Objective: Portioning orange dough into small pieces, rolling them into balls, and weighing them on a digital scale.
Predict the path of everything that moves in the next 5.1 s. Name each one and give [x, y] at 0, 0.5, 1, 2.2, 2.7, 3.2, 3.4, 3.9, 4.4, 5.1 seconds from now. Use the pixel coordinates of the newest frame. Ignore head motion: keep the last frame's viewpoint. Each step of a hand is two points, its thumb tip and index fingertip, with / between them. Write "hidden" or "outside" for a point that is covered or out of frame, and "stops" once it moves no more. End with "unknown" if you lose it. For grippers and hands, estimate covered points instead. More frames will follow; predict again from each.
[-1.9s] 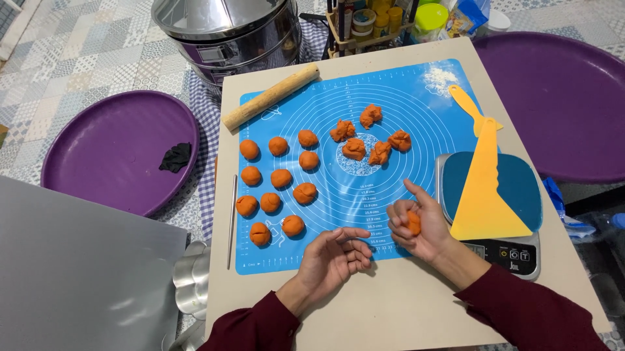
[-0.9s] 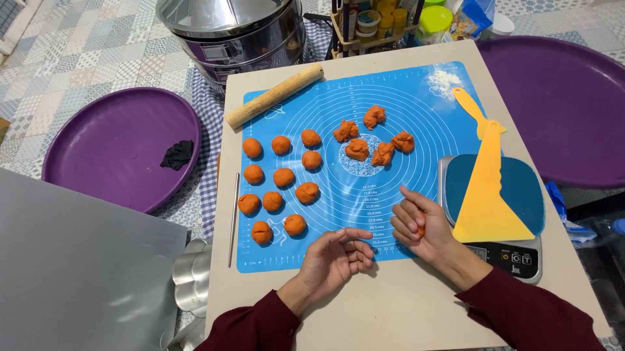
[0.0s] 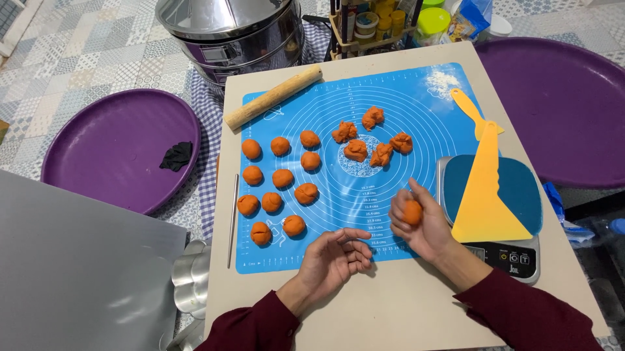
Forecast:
orange dough ball: [412, 213] [409, 220] [382, 208] [401, 219] [380, 217] [322, 209] [312, 211] [315, 214] [320, 214] [320, 214]
orange dough piece: [355, 151] [355, 151] [355, 151] [355, 151] [355, 151] [355, 151] [355, 151] [355, 151] [352, 145] [373, 208]
left hand: [345, 230]/[371, 235] [346, 230]/[370, 235] [345, 231]/[369, 237] [348, 235]/[371, 249] [345, 235]/[366, 248] [369, 298]/[368, 323] [367, 293]/[367, 319] [369, 290]/[371, 316] [369, 287]/[372, 312] [351, 249]/[360, 260]
right hand: [410, 179]/[406, 211] [401, 182]/[403, 214] [386, 202]/[378, 192] [397, 187]/[390, 212] [381, 226]/[375, 205] [314, 223]/[314, 200] [306, 230]/[310, 202] [309, 224]/[323, 213] [341, 149]/[355, 123] [358, 218]/[358, 211]

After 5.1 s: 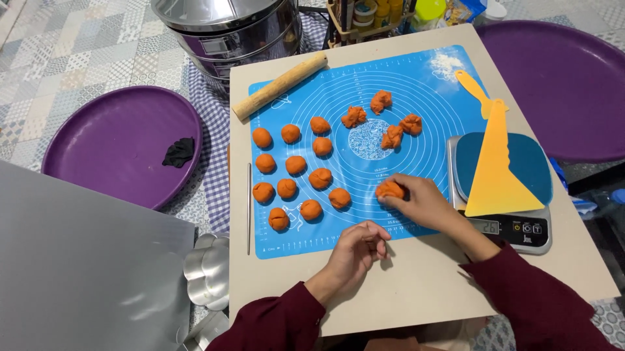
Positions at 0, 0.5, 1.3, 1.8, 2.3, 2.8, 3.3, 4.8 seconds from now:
orange dough piece: [390, 191] [451, 241] hidden hidden hidden hidden hidden hidden
left hand: [376, 229]/[386, 238] [394, 255]/[396, 261] [375, 245]/[375, 254] [377, 247]/[375, 255] [379, 247]/[376, 257] [381, 249]/[378, 258] [381, 252]/[379, 260] [384, 259]/[381, 265]
right hand: [379, 199]/[378, 193] [424, 230]/[441, 251] [407, 277]/[407, 235] [399, 267]/[398, 240] [380, 249]/[386, 206] [412, 296]/[399, 267] [419, 269]/[408, 250] [398, 297]/[407, 251]

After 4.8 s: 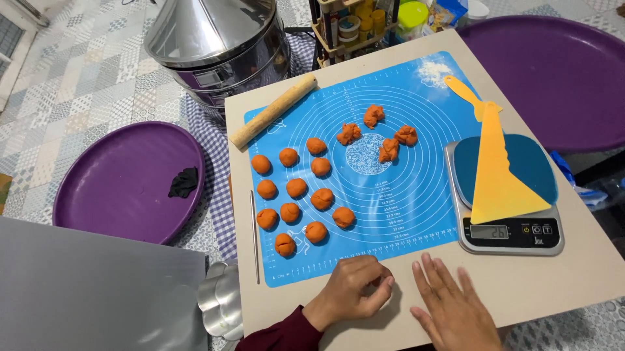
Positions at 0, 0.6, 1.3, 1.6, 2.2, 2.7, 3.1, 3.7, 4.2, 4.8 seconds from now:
right hand: [410, 314]/[413, 266] [388, 270]/[386, 225] [382, 237]/[381, 197] [397, 321]/[396, 270] [393, 253]/[395, 207] [445, 267]/[441, 235] [450, 285]/[426, 254] [403, 264]/[401, 219] [426, 279]/[425, 235] [445, 308]/[444, 262]

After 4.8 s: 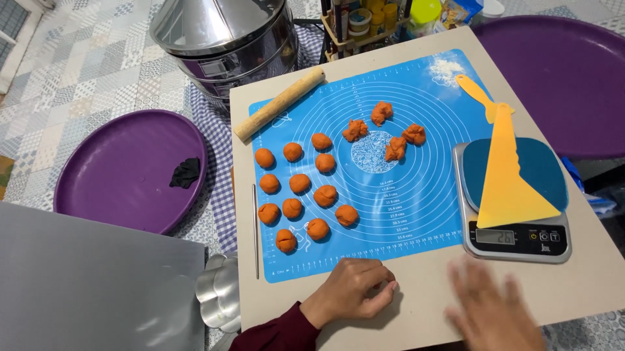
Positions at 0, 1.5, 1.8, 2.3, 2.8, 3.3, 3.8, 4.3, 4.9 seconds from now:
left hand: [391, 284]/[388, 290] [388, 277]/[382, 286] [389, 279]/[383, 286] [393, 280]/[386, 288] [392, 279]/[385, 286] [392, 279]/[383, 289] [390, 279]/[384, 287] [390, 277]/[381, 285] [385, 272]/[374, 285]
right hand: [447, 311]/[449, 265] [406, 264]/[409, 219] [423, 310]/[420, 261] [418, 294]/[409, 251] [426, 304]/[426, 279] [391, 278]/[382, 249] [431, 268]/[421, 231] [415, 318]/[400, 273] [398, 331]/[388, 297]

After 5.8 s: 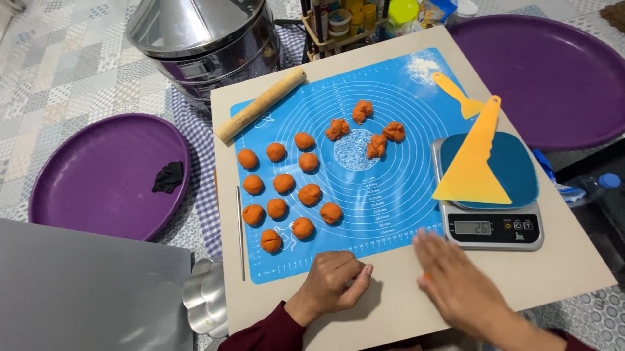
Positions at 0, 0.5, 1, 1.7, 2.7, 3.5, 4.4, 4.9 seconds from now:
orange dough piece: [429, 279] hidden hidden [422, 302] hidden [417, 296] [443, 302] [415, 279]
left hand: [369, 266]/[358, 280] [369, 267]/[359, 279] [369, 266]/[358, 279] [370, 267]/[358, 281] [371, 273]/[357, 285] [371, 274]/[353, 289] stops
right hand: [416, 281]/[416, 238] [397, 317]/[377, 279] [385, 260]/[374, 229] [414, 315]/[409, 292] [375, 305]/[367, 269] [404, 319]/[380, 279] [439, 314]/[422, 295] [418, 293]/[400, 271]

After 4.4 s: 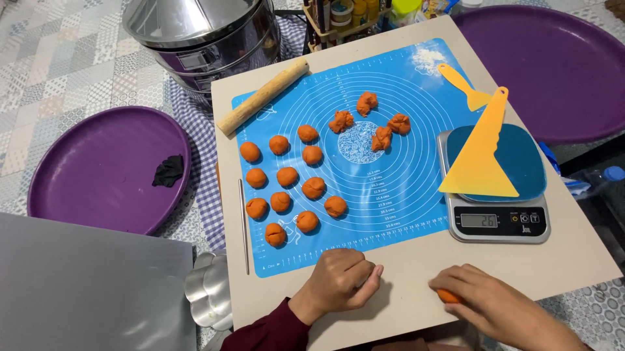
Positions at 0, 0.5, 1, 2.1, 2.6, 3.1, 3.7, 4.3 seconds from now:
orange dough piece: [449, 294] [422, 271] [334, 146] [339, 150] [339, 150] [337, 134] [335, 128] [335, 128]
orange dough piece: [341, 121] [341, 121] [341, 121] [357, 157] [371, 270] [376, 279] hidden hidden
left hand: [379, 268]/[360, 283] [382, 270]/[363, 284] [381, 272]/[365, 283] [373, 261]/[368, 236] [365, 278]/[382, 263] [363, 285]/[374, 282] [404, 297]/[379, 300] [386, 294]/[375, 254]
right hand: [445, 306]/[427, 287] [424, 286]/[405, 264] [334, 158]/[333, 142] [344, 167]/[347, 154] [357, 163]/[359, 139] [330, 142]/[330, 124] [357, 192]/[353, 183] [398, 237]/[389, 226]

